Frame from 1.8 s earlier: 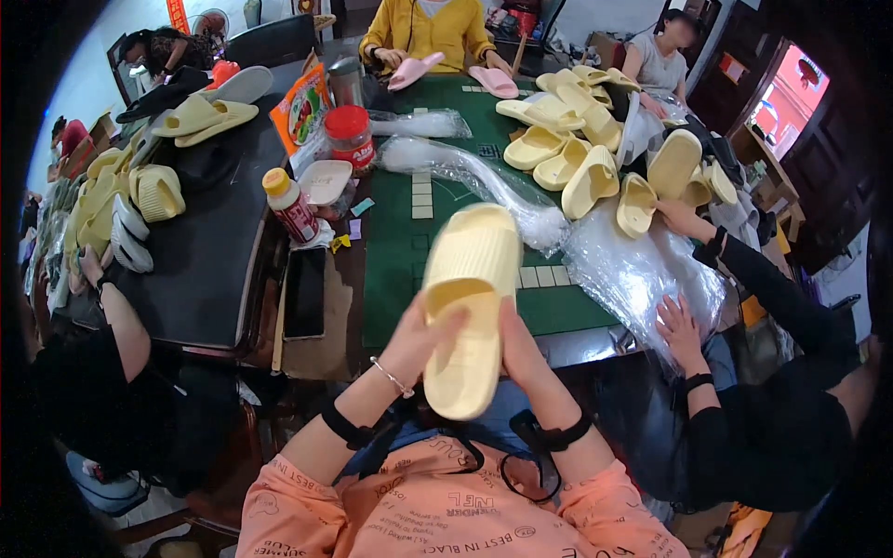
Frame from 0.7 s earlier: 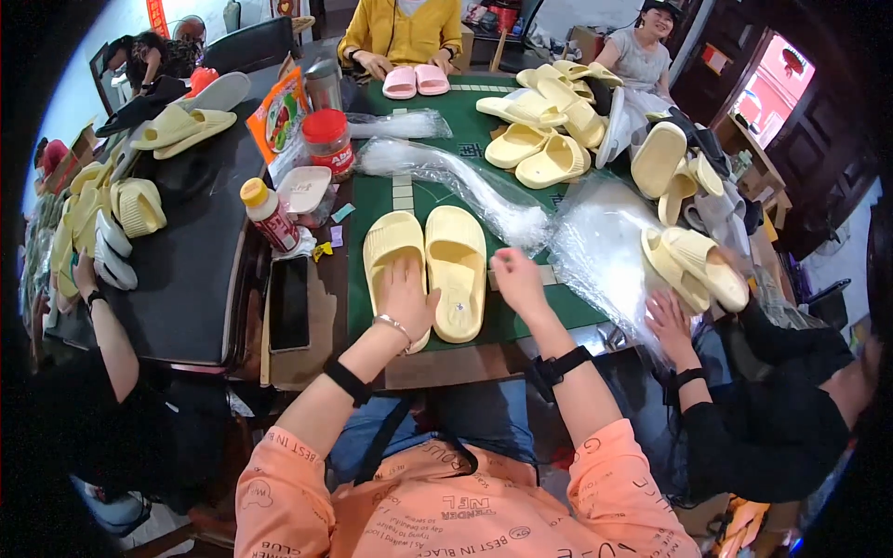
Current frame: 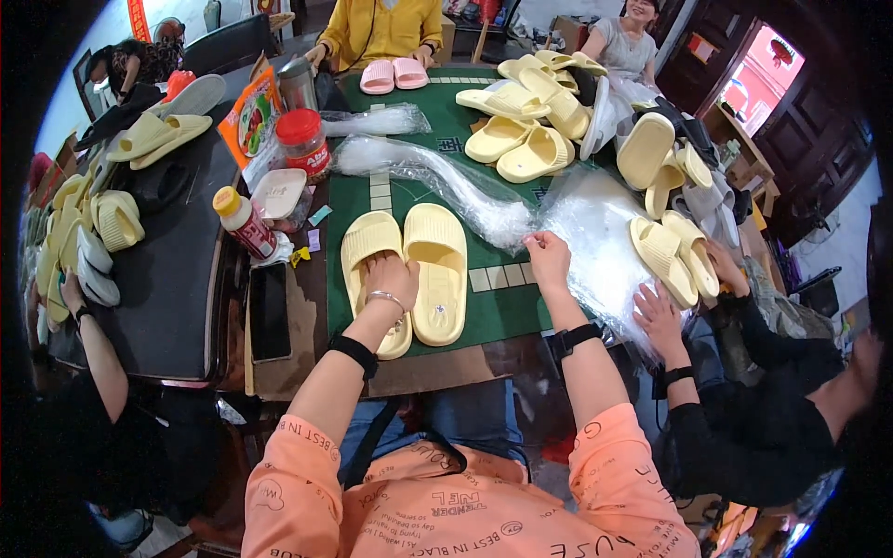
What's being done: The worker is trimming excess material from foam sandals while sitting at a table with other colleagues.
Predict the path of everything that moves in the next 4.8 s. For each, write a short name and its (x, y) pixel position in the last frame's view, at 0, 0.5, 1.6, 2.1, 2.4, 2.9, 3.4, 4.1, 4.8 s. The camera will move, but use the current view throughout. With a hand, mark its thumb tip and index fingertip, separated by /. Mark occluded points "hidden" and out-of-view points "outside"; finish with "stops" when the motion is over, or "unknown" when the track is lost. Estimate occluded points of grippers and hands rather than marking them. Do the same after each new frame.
thin clear plastic tie: (527, 241) (524, 248) (627, 337) (495, 300) (442, 325) (390, 272) (385, 268) (416, 260) (421, 253)
left hand: (412, 262)/(389, 255) (415, 263)/(387, 255) (410, 287)/(402, 263) (488, 306)/(501, 317) (428, 286)/(443, 295) (352, 202)/(356, 193) (371, 217)/(372, 214) (379, 216)/(383, 218) (413, 208)/(415, 215)
right hand: (527, 237)/(532, 240) (527, 241)/(527, 245) (661, 343)/(654, 348) (525, 304)/(516, 290) (462, 345)/(445, 347) (437, 334)/(430, 343) (406, 315)/(396, 321) (458, 311)/(461, 311) (437, 315)/(435, 312)

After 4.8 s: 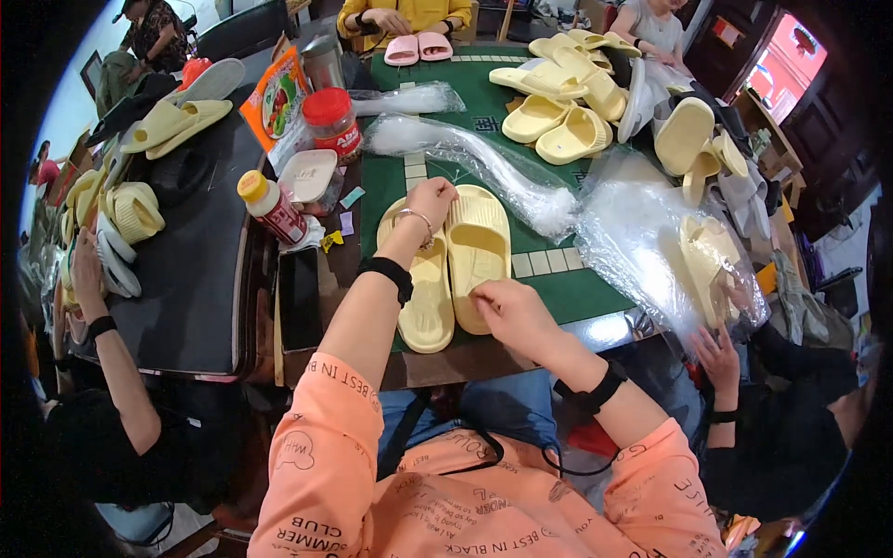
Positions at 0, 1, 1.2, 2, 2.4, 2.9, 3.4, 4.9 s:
thin clear plastic tie: (463, 237) (461, 188) (462, 187) (466, 178) (444, 185) (446, 186) (444, 189) (454, 184)
right hand: (481, 303)/(479, 299) (683, 406)/(661, 399) (815, 347)/(811, 345) (480, 163)/(483, 151) (450, 186)/(443, 185) (455, 189)/(454, 188) stops

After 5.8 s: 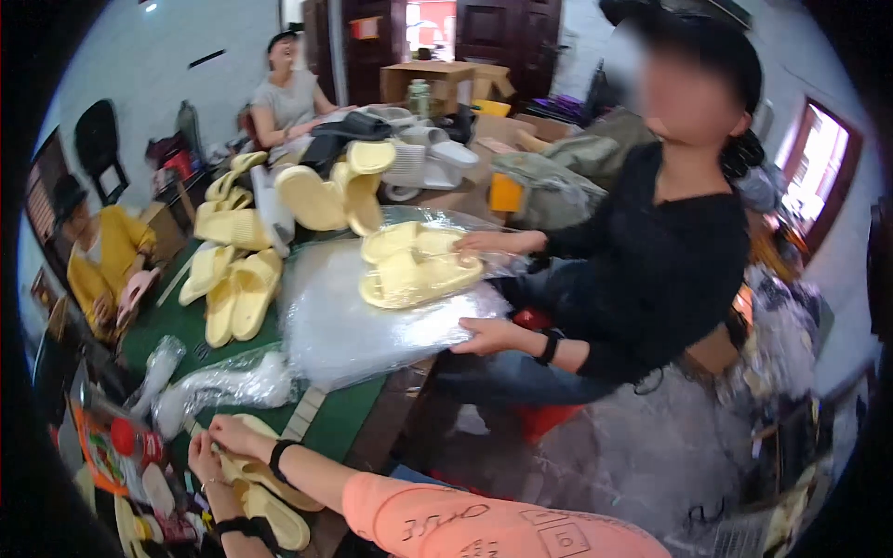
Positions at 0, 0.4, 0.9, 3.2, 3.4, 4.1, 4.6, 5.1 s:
yellow foam sandal, left foot: hidden hidden hidden (154, 553) (259, 506) (295, 441) (331, 432) (345, 441)
yellow foam sandal, right foot: hidden hidden hidden hidden (210, 414) (329, 365) (365, 349) (372, 335)
right hand: (209, 432)/(214, 433) (208, 432)/(214, 436) (219, 449)/(212, 432) (273, 486)/(239, 437) (299, 497)/(254, 446) (341, 453)/(327, 374) (365, 425)/(347, 382) (387, 382)/(356, 364)

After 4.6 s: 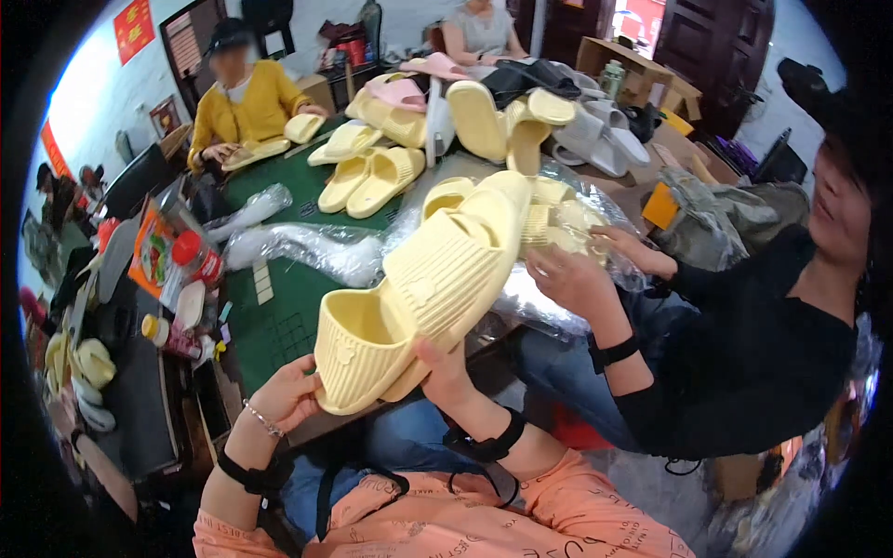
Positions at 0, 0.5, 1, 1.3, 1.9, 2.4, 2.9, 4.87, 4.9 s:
yellow foam sandal, left foot: (380, 332) (385, 348) (299, 399) (287, 363) stops
yellow foam sandal, right foot: (458, 272) (466, 263) (355, 322) (341, 333) (326, 330) stops
thin clear plastic tie: hidden hidden hidden hidden (382, 262) (381, 263) (478, 328) (297, 343) (293, 343)
left hand: (328, 376)/(338, 355) (331, 404)/(338, 385) (232, 343)/(233, 344) (268, 298)/(274, 292) (341, 280)/(348, 261) (365, 291)/(374, 261) (368, 298)/(375, 265) (265, 301)/(272, 300) (265, 300)/(271, 301)
right hand: (415, 341)/(423, 294) (461, 311)/(441, 281) (359, 314)/(348, 312) (352, 316)/(362, 300) (383, 265)/(389, 264) (382, 259)/(385, 260) (487, 325)/(491, 331) (322, 380)/(319, 392) (317, 379)/(314, 391)

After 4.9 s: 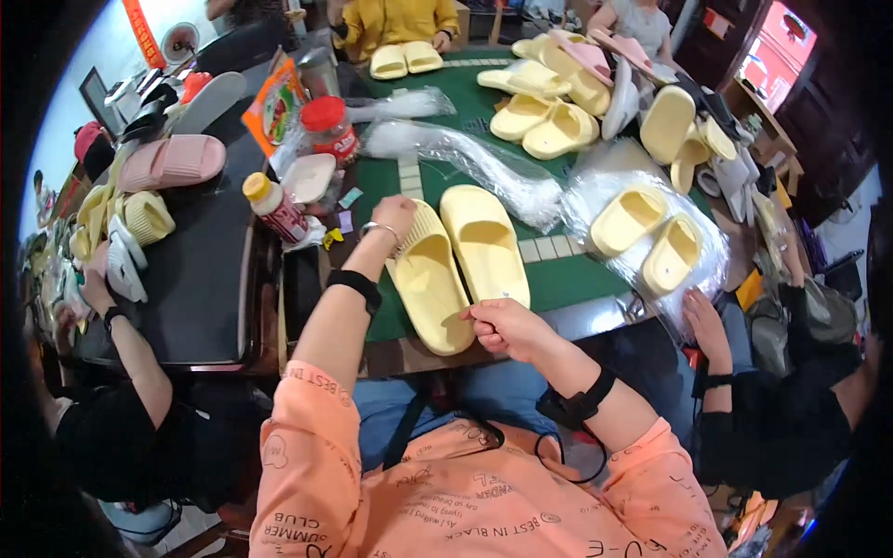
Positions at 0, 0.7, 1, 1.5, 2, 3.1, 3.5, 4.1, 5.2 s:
yellow foam sandal, right foot: (486, 251) (486, 251) (486, 251) (504, 285) (502, 296) stops
thin clear plastic tie: (440, 262) (472, 239) (482, 258) (485, 238) (484, 204) (458, 202) (470, 202) (466, 199) (457, 204)
left hand: (409, 206)/(413, 209) (422, 178)/(431, 181) (464, 205)/(459, 212) (479, 222)/(474, 225) (472, 196)/(472, 198) (448, 187)/(458, 188) (448, 201)/(452, 210) (457, 199)/(463, 199) (446, 200)/(451, 201)
right hand: (473, 310)/(463, 321) (522, 309)/(517, 310) (516, 314)/(513, 310) (501, 290)/(497, 276) (495, 217)/(503, 213) (460, 209)/(465, 223) (472, 203)/(475, 215) (473, 207)/(474, 208) (464, 208)/(465, 211)

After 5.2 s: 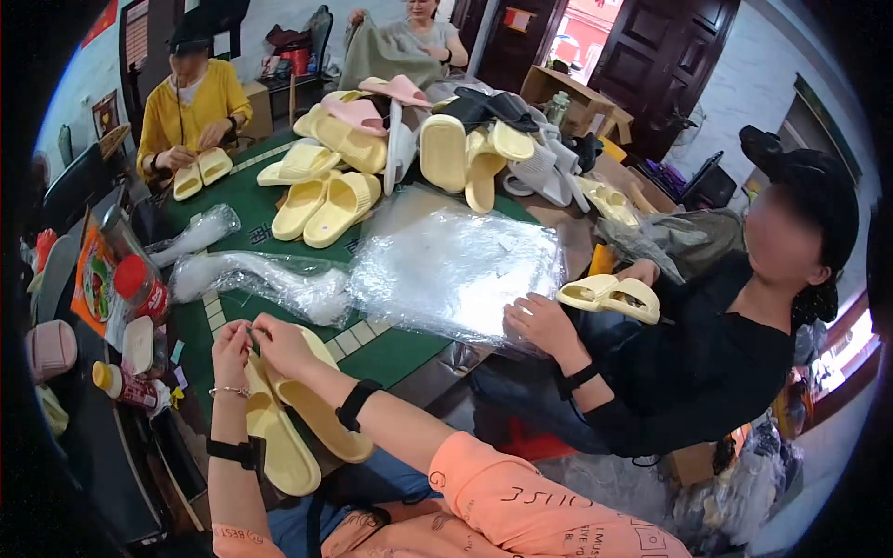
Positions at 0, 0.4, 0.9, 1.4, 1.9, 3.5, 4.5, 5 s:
yellow foam sandal, left foot: (276, 427) (276, 427) (276, 427) (276, 427) (283, 426) (362, 247) stops
yellow foam sandal, right foot: (321, 400) (321, 400) (321, 400) (321, 400) (332, 398) (435, 257) (382, 292) (382, 292)
pink foam sandal, left foot: hidden hidden hidden hidden hidden hidden (184, 444) (288, 402)
pink foam sandal, right foot: (52, 349) (52, 349) (52, 349) (52, 349) (52, 349) (65, 336) (177, 315) (347, 325)
left hand: (241, 325)/(247, 323) (239, 323)/(243, 321) (240, 323)/(242, 326) (242, 325)/(246, 330) (240, 322)/(241, 326) (55, 387)/(48, 368) (158, 385)/(175, 366) (277, 423)/(283, 403)
right hand: (256, 330)/(259, 331) (255, 329)/(259, 330) (255, 329)/(259, 334) (257, 331)/(259, 335) (264, 333)/(262, 318) (398, 293)/(399, 271) (241, 376)/(228, 353) (352, 368)/(331, 343)

